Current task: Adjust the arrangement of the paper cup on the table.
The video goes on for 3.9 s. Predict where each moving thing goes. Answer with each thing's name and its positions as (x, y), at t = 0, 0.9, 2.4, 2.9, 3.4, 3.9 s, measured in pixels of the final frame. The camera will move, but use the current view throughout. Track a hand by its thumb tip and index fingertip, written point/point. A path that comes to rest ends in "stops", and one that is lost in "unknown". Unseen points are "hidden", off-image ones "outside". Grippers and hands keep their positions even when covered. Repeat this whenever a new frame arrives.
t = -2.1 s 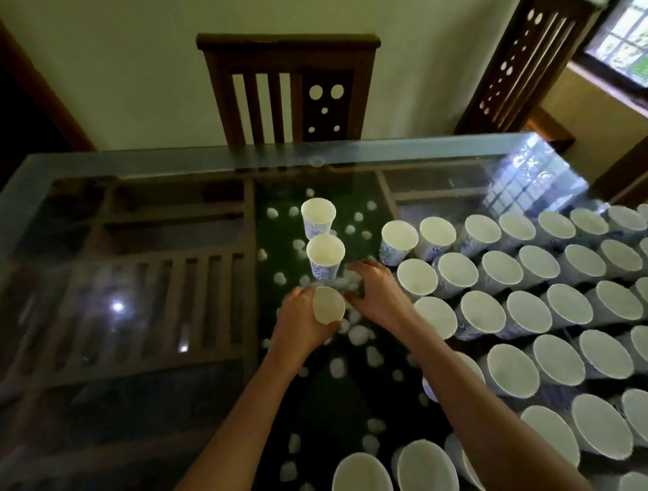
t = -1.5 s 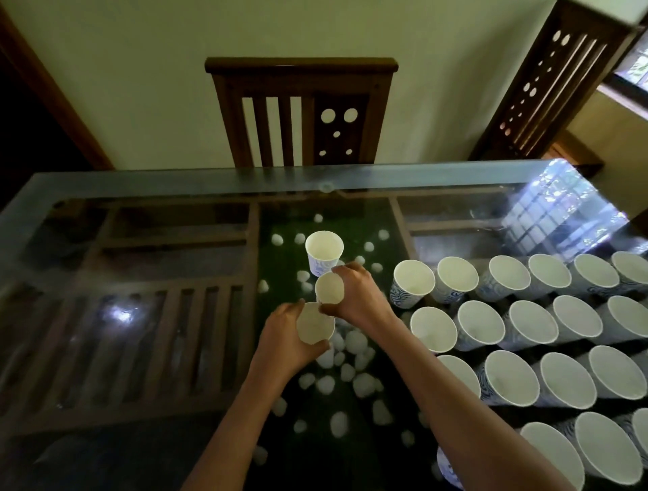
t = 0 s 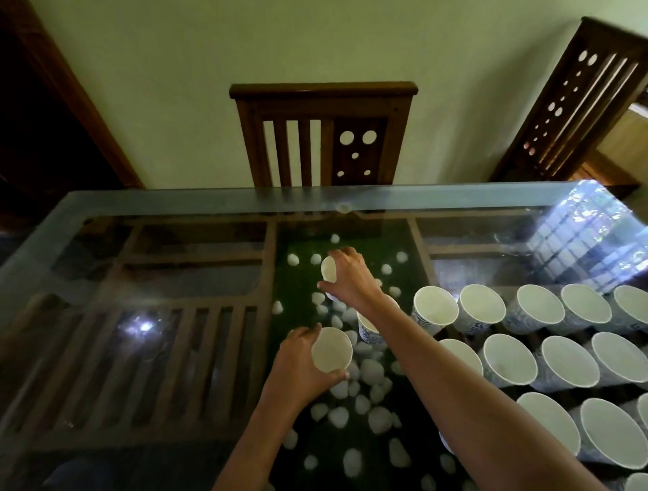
white paper cup with blue print: (334, 273) (322, 282) (394, 385) (401, 393) (401, 393) (395, 381)
white paper cup with blue print: (331, 350) (321, 339) (408, 470) (409, 443) stops
left hand: (350, 365)/(319, 313) (340, 351)/(315, 309) outside/(406, 441) (436, 487)/(399, 410) (413, 426)/(381, 377) (385, 336)/(363, 300)
right hand: (318, 284)/(329, 252) (314, 294)/(319, 260) (385, 411)/(394, 357) (436, 473)/(441, 420) (424, 407)/(425, 367) (387, 397)/(399, 356)

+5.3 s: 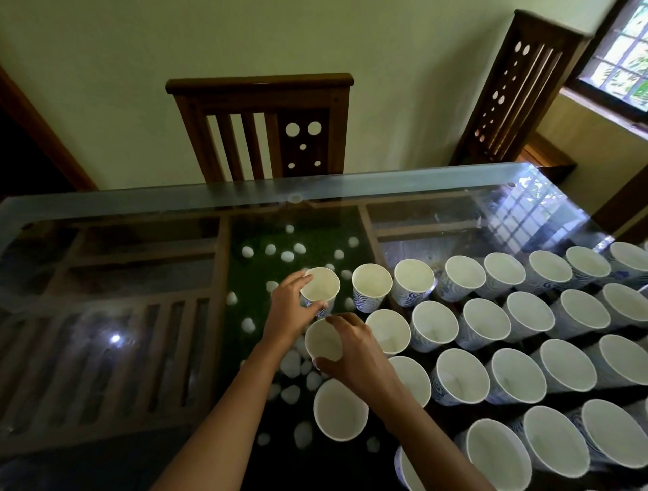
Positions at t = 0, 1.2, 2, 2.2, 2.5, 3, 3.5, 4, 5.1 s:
left hand: (324, 303)/(307, 273) (349, 433)/(320, 380) outside/(319, 420) outside outside outside outside/(293, 487) outside outside
right hand: (312, 357)/(322, 312) (360, 419)/(366, 374) outside/(360, 483) outside outside outside outside/(351, 490) outside/(352, 461) outside

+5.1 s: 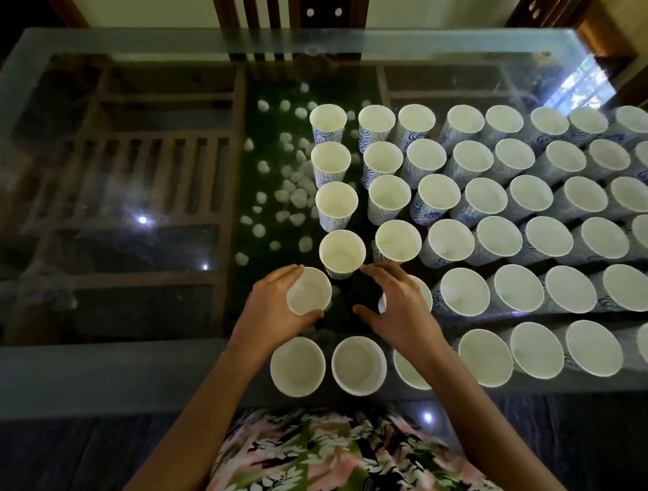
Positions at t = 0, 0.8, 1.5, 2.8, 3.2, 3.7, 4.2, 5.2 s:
white paper cup with blue print: (342, 253) (342, 253) (342, 253) (347, 248) (349, 242) (346, 245) (348, 238) (346, 246)
white paper cup with blue print: (308, 292) (347, 306) (350, 302) stops
left hand: (324, 311)/(302, 260) (360, 331)/(344, 279) (371, 325)/(347, 276) (371, 261)/(346, 229) (370, 254)/(348, 218) (371, 258)/(346, 228) (376, 249)/(344, 215) (357, 206)/(327, 183)
right hand: (356, 307)/(361, 263) (393, 326)/(404, 291) (393, 318)/(400, 272) (383, 257)/(395, 218) (386, 253)/(397, 217) (383, 254)/(396, 217) (384, 251)/(398, 212) (377, 210)/(387, 177)

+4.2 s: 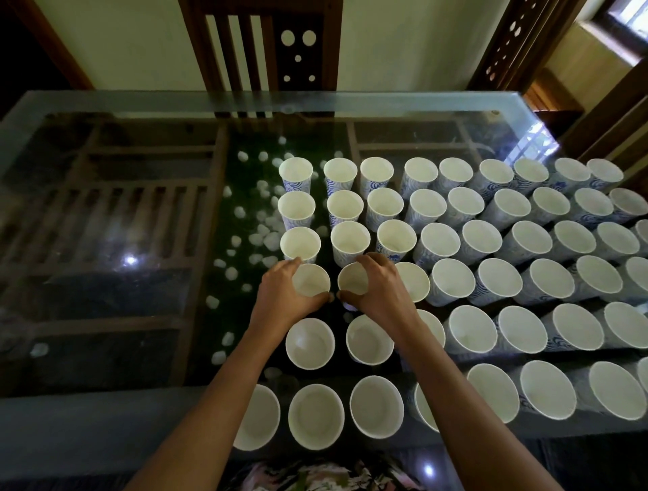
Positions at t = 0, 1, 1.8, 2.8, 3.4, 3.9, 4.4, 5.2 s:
left hand: (333, 292)/(304, 259) (318, 251)/(291, 229) (316, 208)/(291, 191) (318, 217)/(298, 200) (309, 176)/(284, 156) (315, 176)/(288, 155) (314, 178)/(288, 156) (320, 255)/(301, 231)
right hand: (341, 294)/(355, 256) (337, 254)/(346, 223) (334, 216)/(344, 189) (329, 218)/(342, 190) (332, 185)/(340, 162) (336, 179)/(341, 159) (347, 181)/(352, 163) (351, 255)/(354, 229)

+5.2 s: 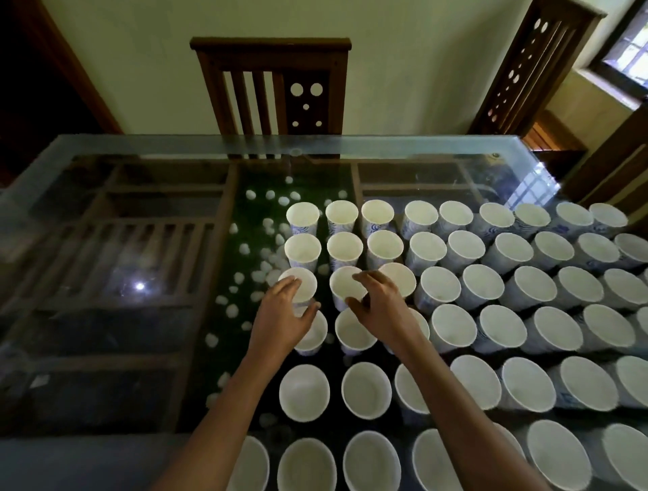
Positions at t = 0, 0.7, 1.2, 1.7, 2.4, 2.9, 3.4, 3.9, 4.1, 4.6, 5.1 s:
left hand: (318, 302)/(299, 275) (326, 346)/(306, 310) (349, 305)/(332, 274) (357, 217)/(344, 193) (358, 217)/(341, 194) (361, 219)/(344, 197) (360, 224)/(341, 203) (359, 254)/(339, 230) stops
right hand: (348, 302)/(352, 275) (347, 345)/(355, 309) (375, 301)/(381, 274) (374, 223)/(379, 200) (370, 223)/(372, 202) (375, 235)/(379, 209) (372, 251)/(377, 224) (380, 257)/(383, 229) (381, 258)/(386, 230) (382, 259)/(386, 231) (420, 258)/(418, 230)

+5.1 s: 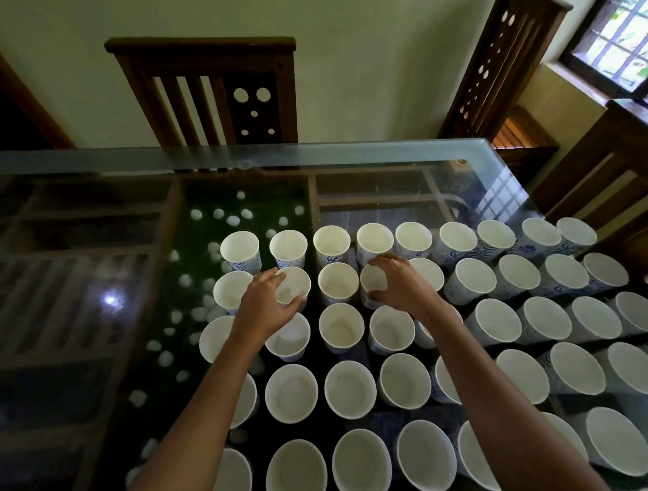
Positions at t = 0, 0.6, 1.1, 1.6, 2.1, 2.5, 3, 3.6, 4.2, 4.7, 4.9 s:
left hand: (304, 293)/(284, 266) (309, 292)/(290, 264) (369, 287)/(352, 258) (367, 289)/(350, 261) (364, 292)/(348, 262) (357, 289)/(341, 261) (355, 291)/(338, 262) (358, 296)/(341, 268) (406, 338)/(386, 299) (393, 338)/(373, 299) (367, 341)/(350, 307)
right hand: (371, 294)/(369, 260) (373, 293)/(372, 258) (416, 292)/(424, 254) (414, 290)/(421, 255) (398, 294)/(405, 258) (376, 298)/(380, 260) (379, 299)/(381, 265) (407, 308)/(415, 272) (430, 337)/(438, 297) (415, 341)/(422, 297) (389, 352)/(393, 308)

